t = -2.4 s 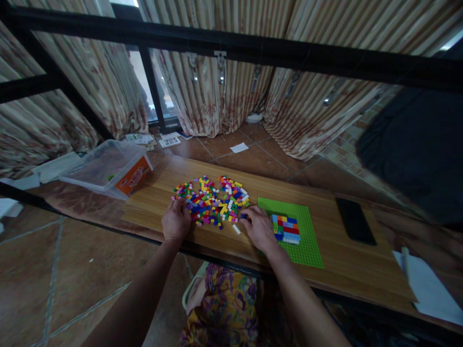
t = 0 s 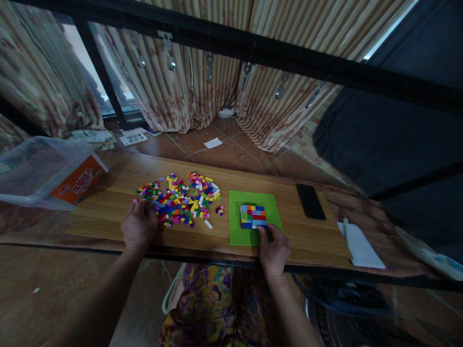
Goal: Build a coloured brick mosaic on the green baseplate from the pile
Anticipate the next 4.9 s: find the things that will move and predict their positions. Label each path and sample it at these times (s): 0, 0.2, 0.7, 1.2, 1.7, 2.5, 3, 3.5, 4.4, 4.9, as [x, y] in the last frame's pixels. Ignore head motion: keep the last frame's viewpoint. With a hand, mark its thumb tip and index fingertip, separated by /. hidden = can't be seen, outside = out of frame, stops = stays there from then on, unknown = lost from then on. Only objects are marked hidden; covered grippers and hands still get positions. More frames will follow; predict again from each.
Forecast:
right hand: [260, 228]/[265, 226] [260, 228]/[265, 226] [261, 225]/[265, 226] [261, 225]/[266, 225] [267, 230]/[265, 227] [263, 225]/[267, 226] [275, 224]/[275, 227] [216, 227]/[212, 228] [201, 209]/[192, 211] [170, 213]/[168, 213]

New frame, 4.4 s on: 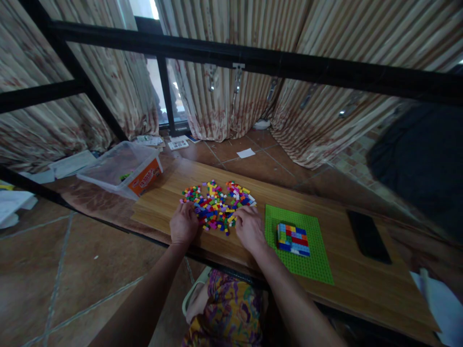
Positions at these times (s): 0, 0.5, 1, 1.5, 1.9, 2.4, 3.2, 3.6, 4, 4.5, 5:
blue brick: hidden hidden [254, 254] [299, 249] [295, 247] [295, 248] [297, 250] [297, 250] [297, 250] hidden hidden
long white brick: [244, 235] [244, 235] [244, 235] [244, 235] [244, 235] [244, 235] [244, 235] [244, 235] [243, 235] [287, 248] [290, 244]
right hand: [238, 218]/[229, 218] [209, 216]/[207, 216] [257, 256]/[250, 249] [304, 253]/[297, 250] [299, 248]/[296, 251] [298, 247]/[296, 251] [296, 266]/[293, 267] [253, 267]/[248, 269] [245, 239]/[241, 232] [289, 253]/[286, 250] [292, 248]/[290, 249]

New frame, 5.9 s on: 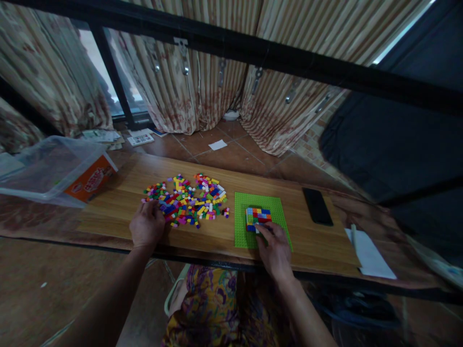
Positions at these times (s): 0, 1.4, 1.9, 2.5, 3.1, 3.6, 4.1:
right hand: [261, 235]/[255, 226] [259, 222]/[257, 223] [258, 193]/[253, 187] [250, 193]/[244, 190] [249, 190]/[244, 190] [258, 188]/[253, 189] [258, 188]/[251, 192]

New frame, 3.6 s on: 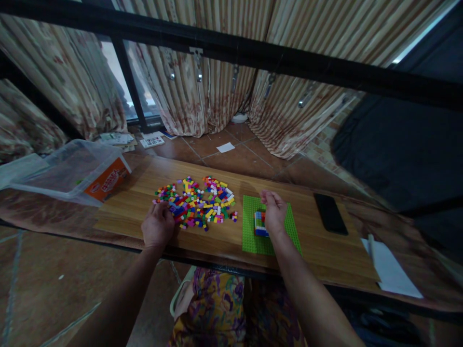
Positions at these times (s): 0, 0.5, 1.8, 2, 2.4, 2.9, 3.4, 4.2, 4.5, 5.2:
right hand: [268, 192]/[262, 193] [268, 192]/[260, 196] [223, 220]/[217, 214] [220, 216]/[216, 210] [217, 225]/[211, 224] [226, 212]/[219, 210] [221, 198]/[219, 194] [227, 213]/[222, 210] [226, 210]/[220, 206] [217, 205]/[213, 206]

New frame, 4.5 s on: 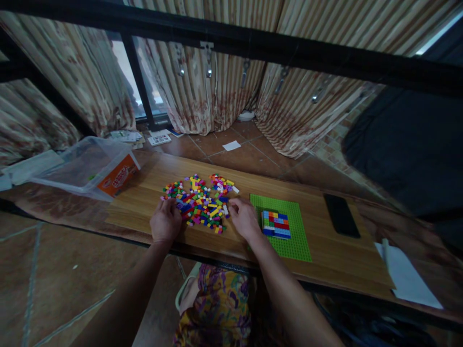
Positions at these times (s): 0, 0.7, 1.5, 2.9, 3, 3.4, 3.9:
lime green brick: hidden hidden [267, 247] [270, 231] stops
right hand: [232, 208]/[226, 204] [223, 203]/[219, 204] [269, 252]/[266, 244] [276, 234]/[274, 228] [277, 235]/[276, 227] [272, 231]/[282, 221] [279, 242]/[282, 227]

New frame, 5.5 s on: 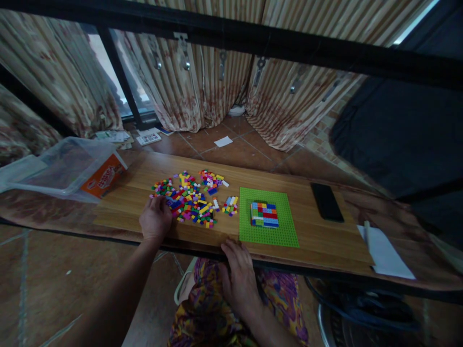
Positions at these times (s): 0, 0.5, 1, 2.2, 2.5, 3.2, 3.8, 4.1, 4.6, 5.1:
small yellow brick: hidden hidden hidden hidden [224, 218] [255, 226] [254, 221] stops
right hand: [227, 264]/[222, 245] [236, 217]/[231, 210] [225, 219]/[224, 212] [218, 210]/[217, 209] [222, 219]/[219, 217] [258, 233]/[253, 229] [257, 225]/[252, 219] [257, 225]/[252, 220] [258, 228]/[256, 218] [255, 231]/[255, 220]

